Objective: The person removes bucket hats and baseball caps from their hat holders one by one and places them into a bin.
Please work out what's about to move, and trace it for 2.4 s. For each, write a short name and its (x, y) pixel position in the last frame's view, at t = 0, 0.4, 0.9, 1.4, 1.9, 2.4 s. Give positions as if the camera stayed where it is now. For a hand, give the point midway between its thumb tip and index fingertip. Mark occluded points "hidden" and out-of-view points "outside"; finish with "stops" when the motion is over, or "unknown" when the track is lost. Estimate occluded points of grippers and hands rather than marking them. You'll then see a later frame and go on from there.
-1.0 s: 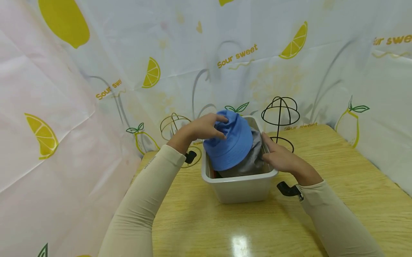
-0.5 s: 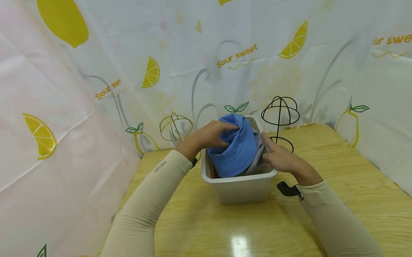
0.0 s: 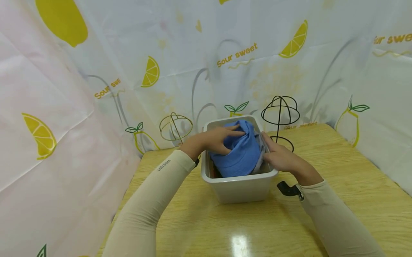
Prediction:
left hand: (236, 142) (242, 144) (244, 151) (243, 154) unknown

